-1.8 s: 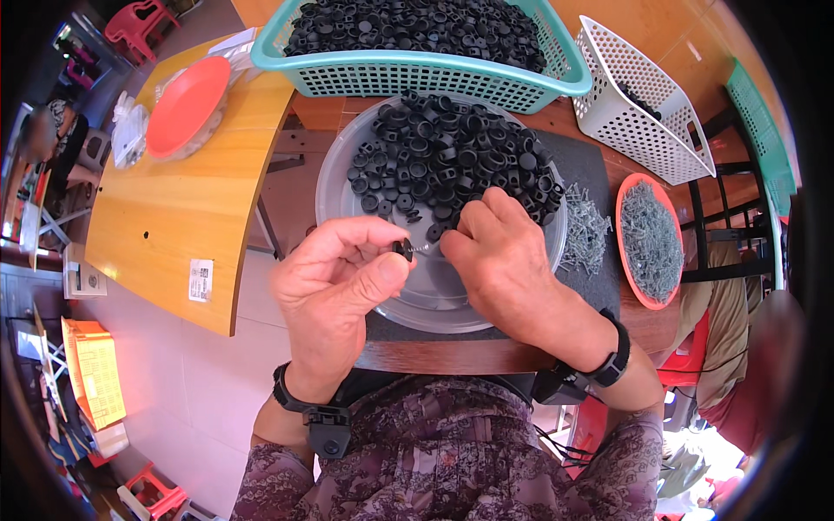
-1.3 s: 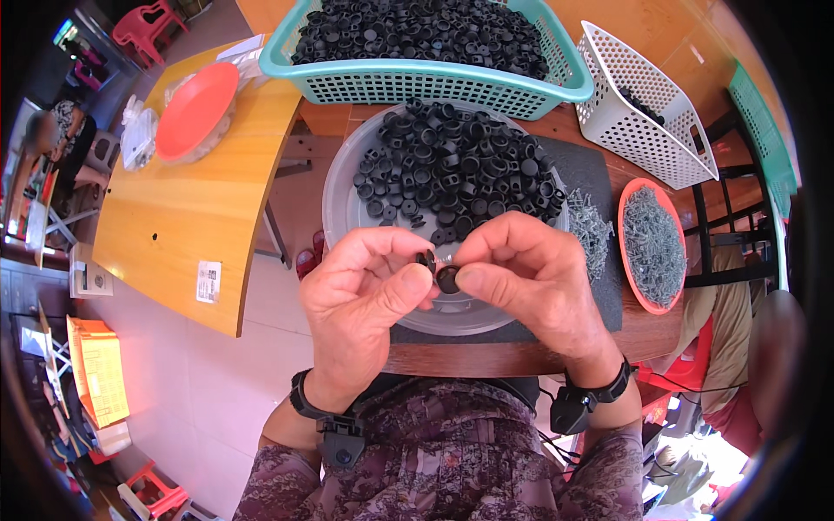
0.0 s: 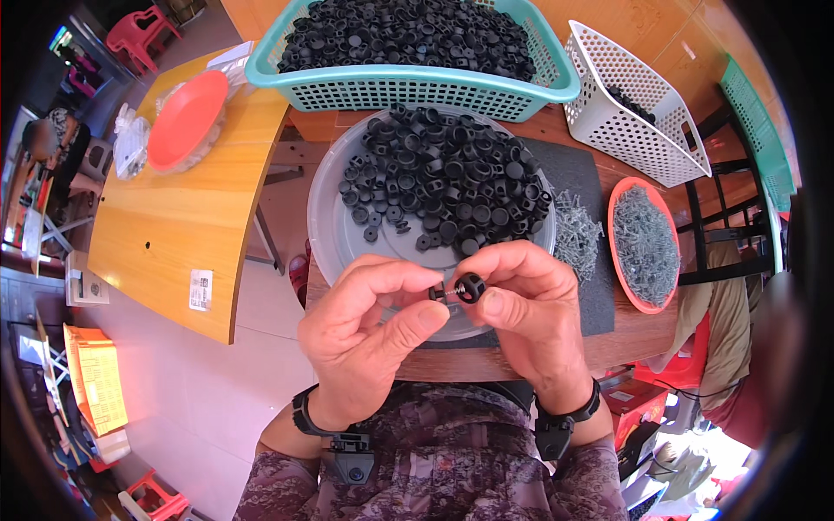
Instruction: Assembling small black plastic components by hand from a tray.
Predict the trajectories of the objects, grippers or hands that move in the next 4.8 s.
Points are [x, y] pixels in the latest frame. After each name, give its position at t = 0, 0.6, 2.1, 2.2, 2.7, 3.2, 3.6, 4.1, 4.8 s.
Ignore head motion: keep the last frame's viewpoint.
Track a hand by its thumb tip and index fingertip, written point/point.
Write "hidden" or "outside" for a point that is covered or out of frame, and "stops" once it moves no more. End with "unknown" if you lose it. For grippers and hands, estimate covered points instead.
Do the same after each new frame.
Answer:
black plastic plunger with spring: [439, 293] [450, 290] [453, 290] [454, 293] [458, 295] [455, 292] [455, 300] [463, 302] hidden
black plastic cord-lock housing: [469, 288] [470, 284] [461, 290] [460, 293] [463, 295] [459, 293] [457, 300] [466, 302] hidden
left hand: [439, 314]/[424, 274] [461, 312]/[438, 282] [466, 321]/[446, 270] [466, 321]/[447, 271] [469, 316]/[455, 280] [466, 310]/[446, 271] [469, 322]/[450, 286] [481, 327]/[452, 298] [393, 256]/[396, 233]
right hand: [479, 302]/[474, 260] [480, 295]/[470, 258] [474, 296]/[472, 274] [472, 300]/[471, 275] [470, 302]/[472, 282] [468, 302]/[468, 280] [466, 305]/[470, 287] [475, 306]/[479, 294] [669, 114]/[670, 108]

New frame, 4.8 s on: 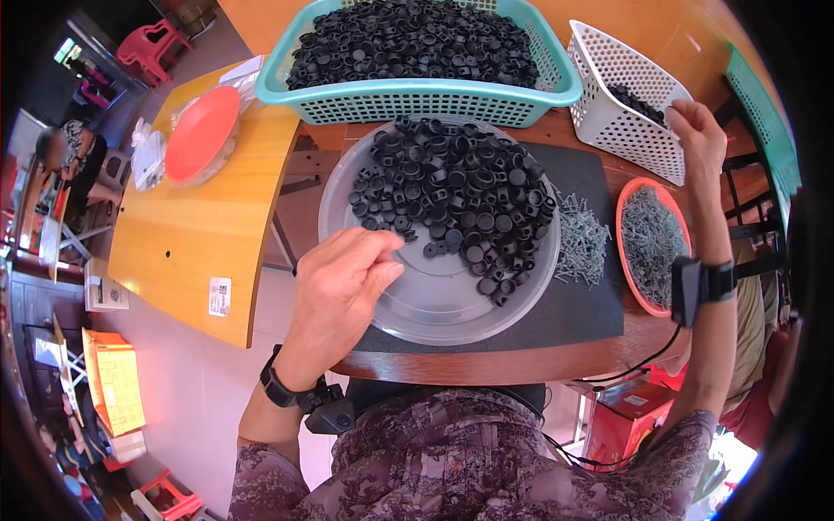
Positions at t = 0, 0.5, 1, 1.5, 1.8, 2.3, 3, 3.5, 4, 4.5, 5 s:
small black plastic plunger: hidden hidden [454, 295] [467, 299] [480, 317] [489, 349] [440, 362] [436, 374] [458, 402] [458, 391] [454, 368]
small metal spring: hidden hidden hidden hidden hidden hidden hidden hidden [537, 359] [475, 408] [470, 366]
left hand: [392, 269]/[394, 247] [415, 271]/[413, 256] [454, 307]/[450, 288] [454, 309]/[459, 288] [469, 322]/[468, 296] [485, 359]/[486, 331] [438, 370]/[437, 345] [433, 382]/[433, 358] [449, 418]/[461, 381] [451, 404]/[455, 370] [451, 381]/[449, 350]
right hand: [671, 111]/[672, 104] [623, 190]/[624, 175] [472, 299]/[477, 284] [483, 297]/[485, 280] [492, 311]/[495, 293] [503, 345]/[523, 339] [556, 275]/[562, 274] [555, 278]/[559, 274] [536, 373]/[542, 352] [499, 411]/[502, 390] [480, 374]/[488, 364]

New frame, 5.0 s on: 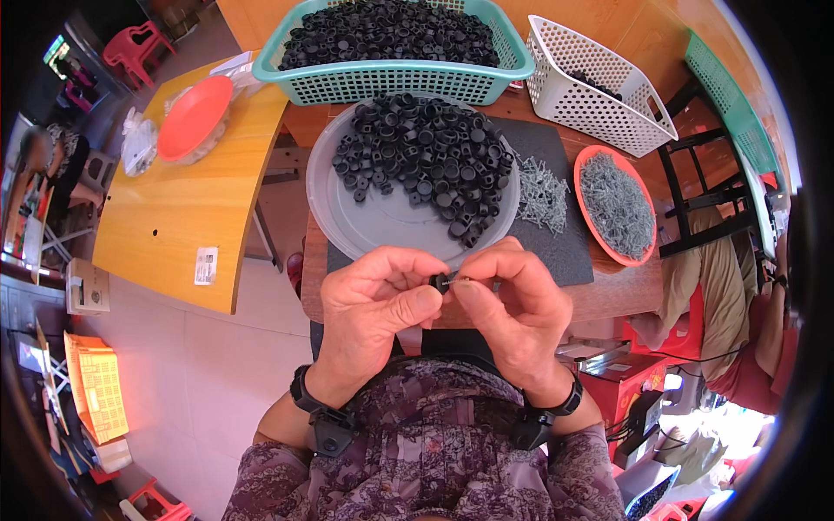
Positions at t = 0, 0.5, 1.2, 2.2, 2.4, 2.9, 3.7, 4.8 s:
small black plastic plunger: [439, 281] [430, 281] [389, 244] [389, 221] [393, 225] [417, 236] stops
small metal spring: [453, 280] [431, 263] [403, 241] [397, 220] [401, 225] [425, 233] hidden hidden
left hand: [437, 290]/[433, 269] [428, 287]/[428, 265] [393, 252]/[381, 232] [381, 229]/[383, 208] [387, 237]/[386, 212] [421, 255]/[406, 221] [424, 246]/[408, 223] [431, 262]/[411, 225]
right hand: [464, 289]/[470, 275] [449, 289]/[453, 271] [437, 202]/[436, 192] [420, 253]/[419, 220] [422, 257]/[423, 221] [439, 248]/[436, 211] [441, 245]/[437, 211] [441, 239]/[437, 222]

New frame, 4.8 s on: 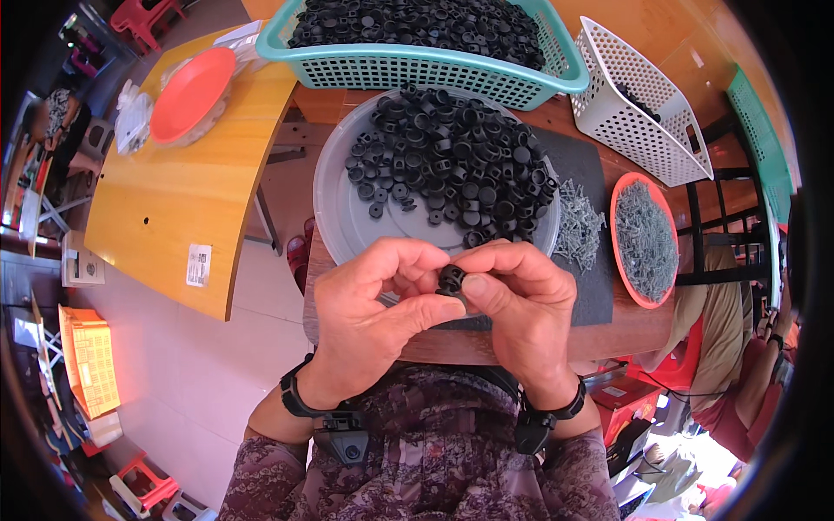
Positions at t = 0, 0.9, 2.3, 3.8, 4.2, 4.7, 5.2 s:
small black plastic plunger: hidden hidden hidden [459, 262] [464, 284] [472, 282] [438, 259]
left hand: [457, 307]/[439, 261] [459, 305]/[448, 260] [472, 297]/[449, 273] [454, 276]/[448, 245] [466, 300]/[453, 260] [463, 293]/[455, 258] [441, 262]/[426, 247]
right hand: [470, 280]/[469, 262] [470, 278]/[468, 262] [474, 283]/[474, 268] [555, 252]/[562, 234] [475, 288]/[487, 263] [487, 284]/[499, 260] [562, 257]/[573, 242]

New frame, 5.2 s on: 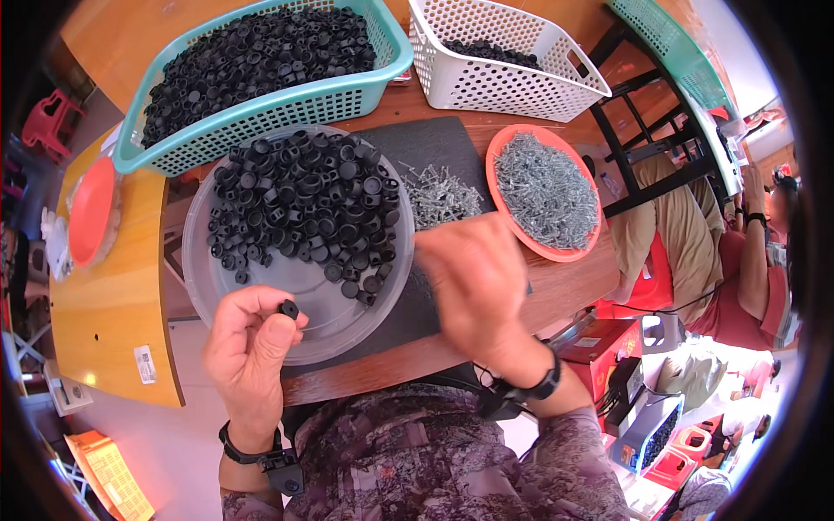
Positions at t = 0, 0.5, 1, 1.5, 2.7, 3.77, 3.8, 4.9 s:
small black plastic plunger: [288, 309] [295, 309] [298, 308] [297, 311] [298, 309] [301, 312] [303, 313] [310, 317]
small metal spring: hidden hidden hidden hidden hidden [427, 278] [427, 278] [320, 318]
left hand: [284, 314]/[278, 300] [294, 321]/[284, 298] [297, 319]/[286, 297] [297, 317]/[284, 299] [297, 316]/[284, 298] [290, 318]/[280, 297] [290, 316]/[281, 295] [307, 329]/[301, 301]
right hand: [433, 255]/[429, 238] [479, 263]/[456, 238] [482, 279]/[464, 262] [469, 284]/[462, 274] [452, 286]/[452, 275] [448, 282]/[440, 270] [449, 282]/[442, 268] [332, 322]/[326, 309]

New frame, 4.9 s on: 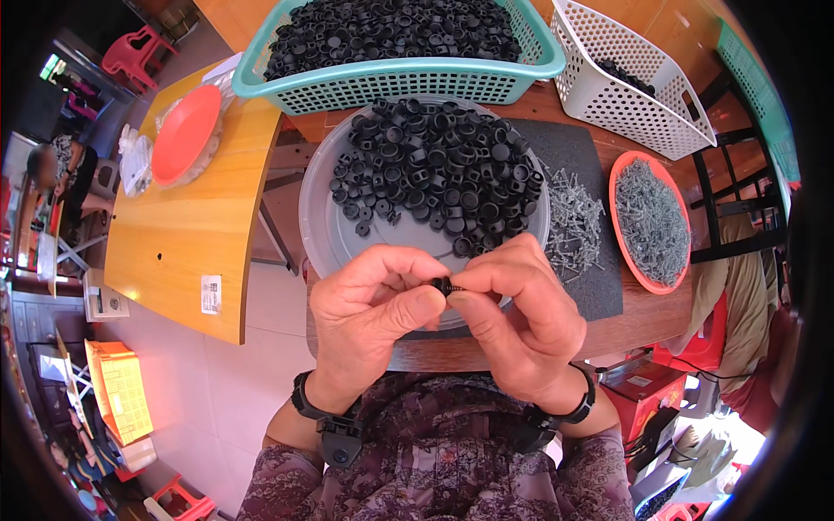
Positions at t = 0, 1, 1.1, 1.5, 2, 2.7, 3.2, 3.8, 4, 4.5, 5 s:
small black plastic plunger: [442, 285] [401, 271] [401, 273] [399, 270] [401, 266] [404, 273] [429, 282] [433, 284] [431, 283] [436, 285] [440, 285]
small metal spring: [456, 288] [416, 268] [417, 270] [414, 267] [415, 262] [421, 270] [440, 280] hidden hidden hidden hidden
black plastic cord-lock housing: hidden hidden hidden [460, 269] [424, 268] [441, 268] [453, 278] [449, 278] [441, 279] stops
left hand: [439, 296]/[433, 268] [399, 285]/[389, 259] [402, 286]/[389, 258] [398, 279]/[384, 255] [403, 283]/[389, 250] [391, 283]/[389, 255] [430, 302]/[413, 269] [441, 305]/[420, 276] [441, 304]/[418, 266] [447, 308]/[423, 264] [448, 307]/[433, 264]
right hand: [463, 294]/[468, 280] [488, 281]/[488, 263] [493, 288]/[492, 278] [473, 274]/[469, 260] [431, 287]/[437, 262] [450, 292]/[451, 249] [466, 287]/[452, 253] [459, 286]/[449, 253] [454, 290]/[443, 260] [458, 293]/[451, 268] [464, 282]/[456, 268]

